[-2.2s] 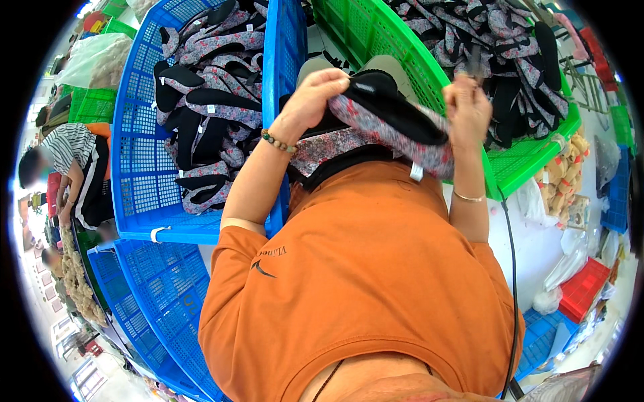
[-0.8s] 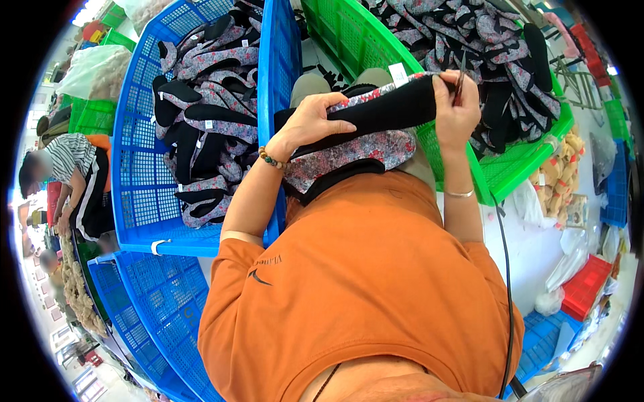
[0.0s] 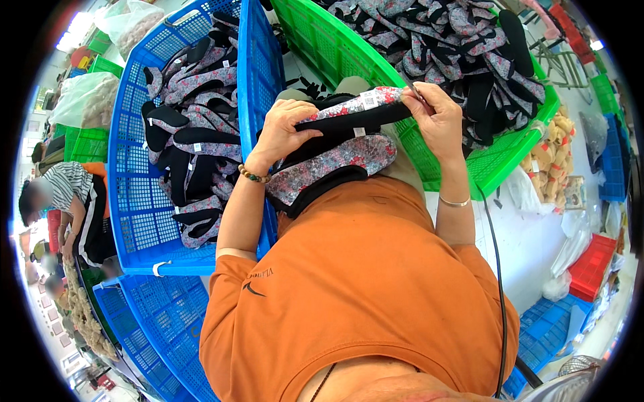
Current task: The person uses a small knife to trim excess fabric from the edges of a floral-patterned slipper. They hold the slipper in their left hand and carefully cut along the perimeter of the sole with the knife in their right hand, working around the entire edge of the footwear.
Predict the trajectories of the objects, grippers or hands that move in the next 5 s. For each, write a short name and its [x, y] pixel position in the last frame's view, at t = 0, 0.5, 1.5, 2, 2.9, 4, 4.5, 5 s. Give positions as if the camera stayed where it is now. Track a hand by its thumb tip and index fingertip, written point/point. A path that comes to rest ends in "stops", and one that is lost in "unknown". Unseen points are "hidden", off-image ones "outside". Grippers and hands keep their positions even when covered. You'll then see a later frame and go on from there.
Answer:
floral slipper with black sole: [352, 113] [357, 109] [343, 99] [339, 98] [336, 90] [280, 71] [165, 156] [165, 156]
floral slipper with black sole: [330, 169] [330, 169] [330, 169] [330, 169] [330, 169] [330, 169] [332, 171] [341, 125]
small metal thread snips: [416, 92] [451, 91] [416, 92] [418, 98] [383, 123] [390, 103] [385, 133] hidden
left hand: [320, 135]/[317, 114] [312, 139]/[315, 121] [303, 130]/[314, 115] [293, 134]/[313, 119] [301, 124]/[316, 109] [253, 95]/[263, 83] [325, 140]/[327, 130] [262, 96]/[303, 97]
right hand: [407, 97]/[414, 90] [432, 89]/[433, 91] [399, 93]/[403, 97] [407, 100]/[419, 94] [373, 127]/[389, 116] [391, 106]/[394, 97] [379, 140]/[384, 136] [419, 107]/[421, 104]

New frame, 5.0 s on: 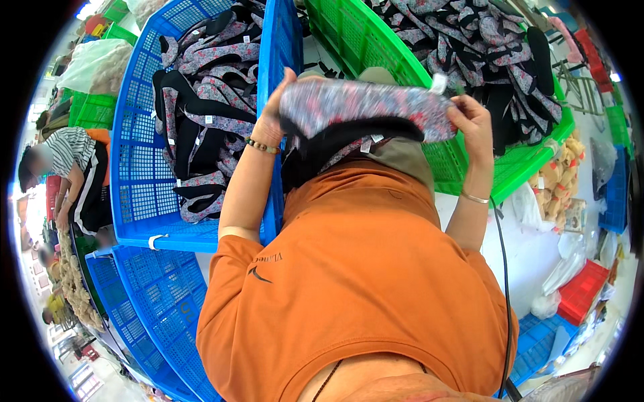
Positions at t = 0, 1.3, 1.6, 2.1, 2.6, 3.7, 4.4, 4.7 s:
floral slipper with black sole: [364, 114] [378, 148] [364, 115] [347, 144] [351, 176] [357, 179] stops
small metal thread snips: hidden [441, 185] [419, 176] [415, 135] [424, 146] [417, 174] [415, 172] [411, 171]
left hand: [288, 73]/[330, 80] [392, 143]/[401, 127] [378, 150]/[382, 118] [360, 146]/[367, 133] [389, 179]/[387, 168] [401, 148]/[405, 144] [401, 146]/[409, 140] [404, 147]/[412, 141]
right hand: [444, 108]/[446, 105] [398, 176]/[422, 142] [404, 154]/[412, 146] [404, 144]/[407, 136] [424, 156]/[430, 149] [413, 190]/[442, 179] [410, 185]/[443, 178] [409, 183]/[435, 171]

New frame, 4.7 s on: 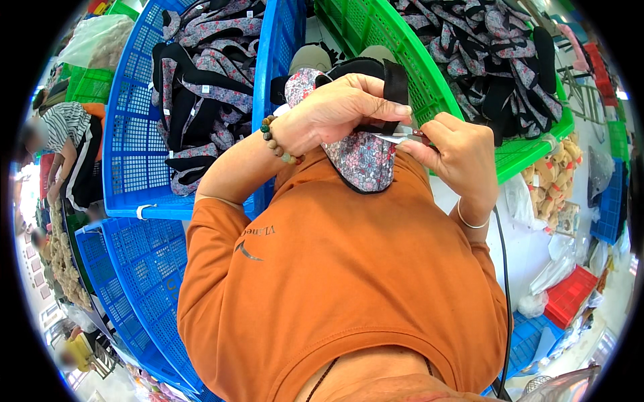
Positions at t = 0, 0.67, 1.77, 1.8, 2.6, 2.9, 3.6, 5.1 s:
floral slipper with black sole: [350, 141] [352, 143] [361, 126] [362, 127] [347, 138] [348, 137] [347, 139] [352, 144]
small metal thread snips: [408, 137] [409, 136] [428, 123] [428, 122] [412, 117] [410, 115] [405, 120] [415, 110]
left hand: [402, 108]/[410, 105] [394, 93]/[400, 97] [375, 131]/[380, 123] [376, 130]/[380, 124] [377, 130]/[382, 126] [379, 130]/[383, 125] [377, 138]/[384, 130] [371, 146]/[395, 127]
right hand: [405, 148]/[432, 139] [408, 147]/[440, 147] [421, 135]/[448, 131] [422, 135]/[449, 130] [407, 132]/[430, 124] [404, 127]/[428, 123] [403, 132]/[430, 122] [401, 119]/[411, 108]

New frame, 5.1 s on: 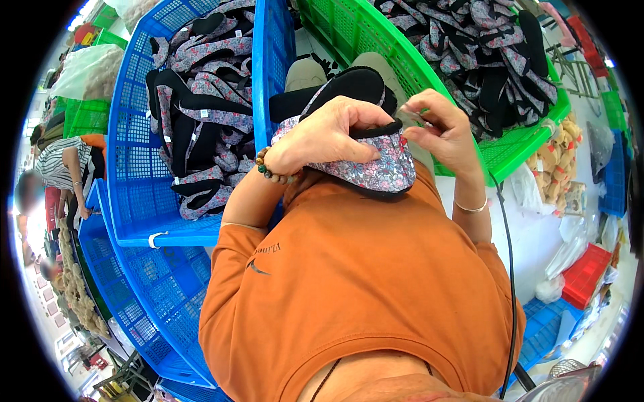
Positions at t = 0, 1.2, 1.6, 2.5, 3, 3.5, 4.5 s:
floral slipper with black sole: [357, 159] [340, 129] [338, 122] [358, 133] [351, 130] [355, 131] [356, 137]
small metal thread snips: [415, 118] [409, 120] [424, 109] [430, 111] [420, 108] [417, 95] [413, 103]
left hand: [377, 159]/[398, 137] [366, 140]/[382, 121] [374, 131]/[380, 113] [383, 133]/[380, 114] [389, 127]/[379, 118] [389, 127]/[371, 118] [372, 107]/[374, 105]
right hand: [403, 129]/[411, 116] [407, 129]/[420, 123] [414, 118]/[422, 121] [412, 117]/[418, 119] [405, 119]/[410, 108] [404, 113]/[407, 108] [400, 118]/[401, 109]

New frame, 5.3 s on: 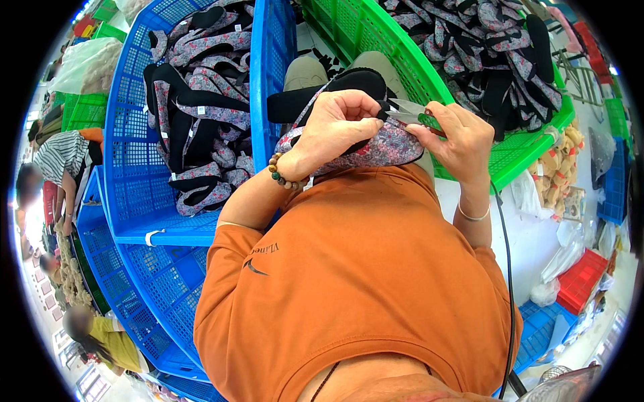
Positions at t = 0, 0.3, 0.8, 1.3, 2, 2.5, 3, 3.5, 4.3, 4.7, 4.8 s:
floral slipper with black sole: [357, 146] [357, 145] [357, 131] [351, 116] [328, 128] [324, 129] [327, 131] stops
small metal thread snips: [417, 116] [434, 111] [429, 97] [433, 82] [384, 88] [367, 96] [382, 100] [386, 99] [387, 101] [371, 96] [371, 94]
left hand: [378, 125]/[382, 115] [379, 126]/[382, 117] [376, 112]/[381, 100] [355, 91]/[374, 75] [348, 92]/[357, 90] [345, 85]/[350, 91] [353, 90]/[356, 95] [353, 90]/[355, 95] [353, 93]/[358, 94] [355, 99]/[359, 96] [356, 100]/[360, 96]
right hand: [410, 127]/[431, 111] [422, 125]/[424, 111] [409, 112]/[411, 95] [395, 92]/[420, 71] [371, 102]/[368, 93] [362, 108]/[376, 101] [381, 109]/[401, 99] [384, 109]/[402, 102] [385, 109]/[409, 104] [370, 106]/[383, 97] [372, 106]/[380, 98]

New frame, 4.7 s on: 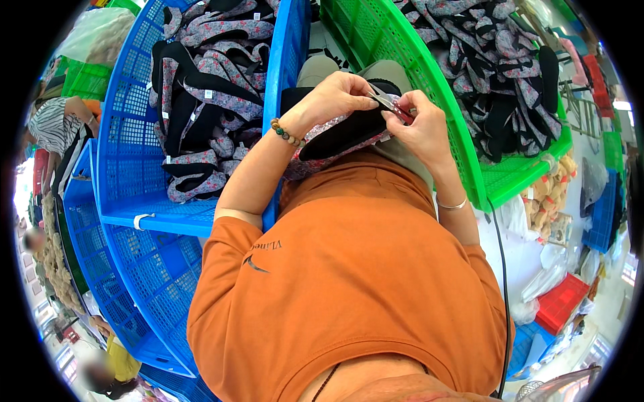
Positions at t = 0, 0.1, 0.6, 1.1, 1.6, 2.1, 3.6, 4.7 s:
floral slipper with black sole: [342, 135] [342, 137] [342, 137] [342, 138] [346, 136] [348, 134] [354, 117] [388, 89]
small metal thread snips: [390, 105] [391, 103] [392, 101] [397, 102] [401, 103] [413, 107] [427, 98] [465, 61]
left hand: [372, 105]/[375, 102] [373, 107]/[377, 103] [366, 105]/[376, 105] [361, 116]/[378, 107] [369, 103]/[368, 103] [367, 110]/[363, 111] [356, 93]/[358, 90] [377, 92]/[375, 86]
right hand: [388, 114]/[402, 108] [390, 115]/[398, 108] [388, 112]/[393, 105] [392, 110]/[396, 106] [394, 111]/[399, 107] [403, 116]/[420, 111] [426, 105]/[426, 101] [434, 65]/[441, 77]

